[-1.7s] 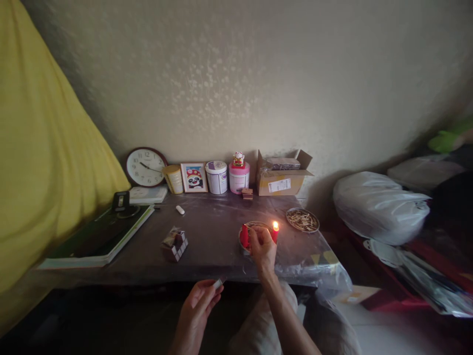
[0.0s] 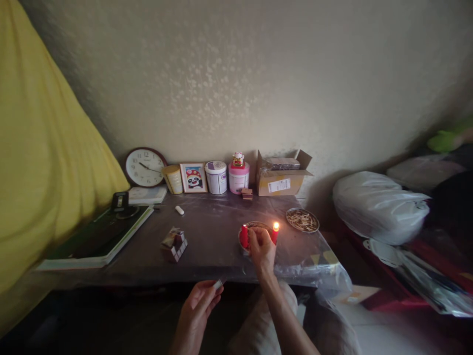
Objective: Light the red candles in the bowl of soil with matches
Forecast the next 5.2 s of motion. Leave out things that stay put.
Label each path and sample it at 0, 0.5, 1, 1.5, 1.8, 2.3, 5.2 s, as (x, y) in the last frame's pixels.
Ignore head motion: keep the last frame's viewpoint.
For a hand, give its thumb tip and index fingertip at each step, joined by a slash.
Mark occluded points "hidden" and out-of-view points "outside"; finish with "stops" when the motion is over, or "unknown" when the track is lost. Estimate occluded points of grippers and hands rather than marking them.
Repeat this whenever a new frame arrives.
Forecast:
small brown matchbox: (217, 286) (218, 286) (218, 285) (218, 285) (218, 285) (218, 285) (240, 307)
wooden match: (248, 228) (250, 228) (248, 229) (248, 229) (248, 229) (249, 229) (312, 217)
left hand: (212, 284)/(216, 283) (213, 284)/(216, 284) (214, 284)/(216, 284) (213, 284)/(216, 284) (214, 283)/(217, 283) (213, 285)/(216, 284) (237, 310)/(232, 298)
right hand: (250, 229)/(249, 232) (253, 229)/(251, 232) (252, 229)/(249, 232) (252, 229)/(249, 232) (252, 229)/(250, 232) (252, 230)/(249, 232) (243, 321)/(240, 299)

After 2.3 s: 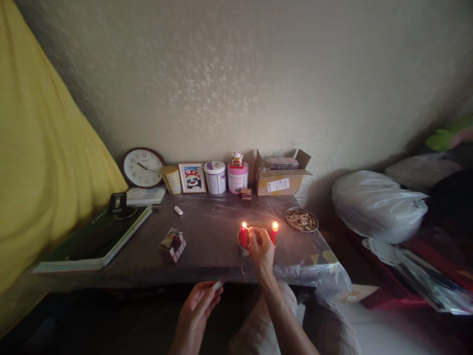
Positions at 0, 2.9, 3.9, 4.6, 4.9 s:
small brown matchbox: (217, 286) (239, 308) stops
wooden match: (248, 229) (307, 216) stops
left hand: (212, 286)/(215, 285) (237, 311)/(231, 299) unknown
right hand: (251, 230)/(248, 233) (243, 323)/(239, 300) (247, 326)/(243, 301) (245, 321)/(241, 304) (245, 320)/(241, 304)

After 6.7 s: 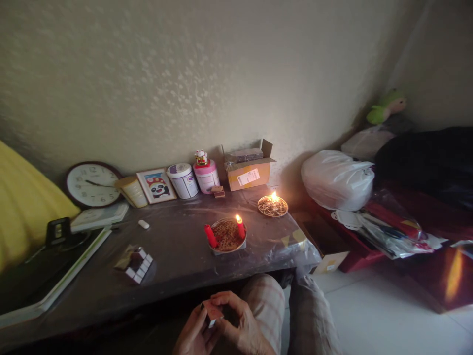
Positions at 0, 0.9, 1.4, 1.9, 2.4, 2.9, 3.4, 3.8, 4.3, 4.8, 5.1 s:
small brown matchbox: (211, 314) (212, 309) (212, 309) (212, 309) (213, 311) (214, 313) (213, 312) (211, 315) (210, 329) (209, 337) (209, 339)
left hand: (206, 307)/(209, 303) (205, 309)/(210, 297) (205, 311)/(211, 295) (205, 313)/(212, 296) (206, 314)/(213, 297) (207, 315)/(212, 296) (205, 311)/(212, 296) (204, 311)/(211, 295) (210, 313)/(216, 297) (210, 315)/(220, 302) (210, 317)/(221, 305)
right hand: (215, 321)/(212, 306) (215, 321)/(209, 307) (215, 323)/(209, 303) (217, 325)/(210, 303) (218, 326)/(211, 304) (219, 326)/(211, 306) (219, 324)/(212, 306) (213, 335)/(210, 310) (223, 311)/(215, 315) (225, 320)/(214, 322) (226, 321)/(215, 323)

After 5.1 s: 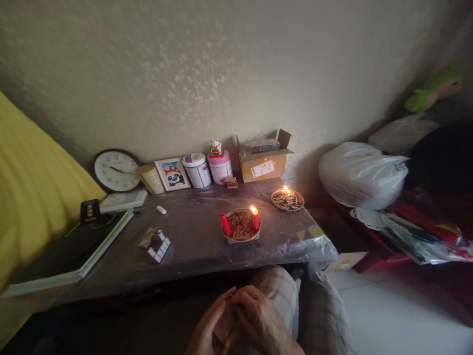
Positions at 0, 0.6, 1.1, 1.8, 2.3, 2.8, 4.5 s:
small brown matchbox: (224, 320) (221, 323) (219, 318) (223, 319) (221, 320) (219, 320) (223, 309)
left hand: (225, 301)/(235, 290) (224, 299)/(232, 294) (215, 299)/(224, 290) (219, 299)/(226, 291) (215, 302)/(226, 292) (213, 307)/(219, 295) unknown
right hand: (240, 306)/(229, 307) (234, 309)/(227, 314) (218, 323)/(219, 298) (222, 327)/(223, 295) (223, 330)/(221, 301) (225, 327)/(219, 302) (228, 319)/(229, 294)

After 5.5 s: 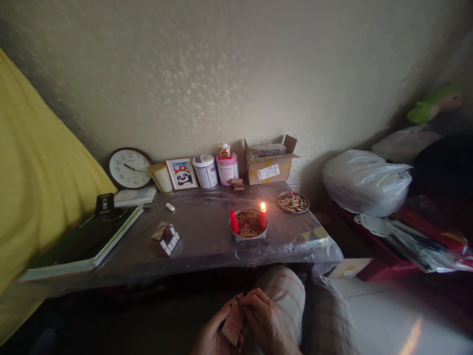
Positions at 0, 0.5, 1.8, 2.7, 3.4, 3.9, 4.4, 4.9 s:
small brown matchbox: (234, 322) (232, 330) (231, 335) (230, 336) (226, 333) (228, 317) (236, 303) (241, 302)
left hand: (233, 304)/(240, 301) (235, 310)/(238, 312) (235, 311)/(241, 318) (233, 311)/(239, 323) (231, 311)/(237, 311) (232, 297)/(237, 299) (240, 285)/(244, 290) (243, 284)/(249, 288)
right hand: (245, 303)/(238, 311) (247, 316)/(243, 323) (248, 319)/(243, 328) (246, 321)/(241, 327) (244, 318)/(236, 319) (244, 304)/(236, 307) (250, 293)/(245, 296) (257, 294)/(253, 297)

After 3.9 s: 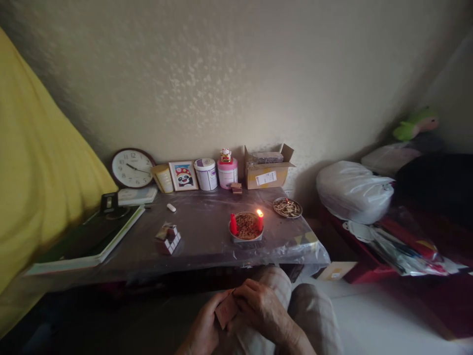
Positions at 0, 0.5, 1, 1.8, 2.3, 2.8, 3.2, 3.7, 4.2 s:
small brown matchbox: (227, 310) (234, 298) (238, 297) (242, 299) (243, 301) (243, 299) (244, 298) (245, 297) (245, 294)
left hand: (230, 292)/(235, 294) (237, 282)/(241, 287) (240, 281)/(245, 285) (243, 281)/(253, 281) (242, 293)/(247, 278) (240, 299)/(248, 281) (242, 296)/(249, 281) stops
right hand: (241, 299)/(234, 301) (246, 289)/(242, 292) (252, 291)/(248, 293) (256, 292)/(251, 296) (256, 291)/(252, 297) (256, 293)/(251, 297) (256, 293)/(252, 297) (256, 290)/(254, 293) (256, 285)/(254, 289)

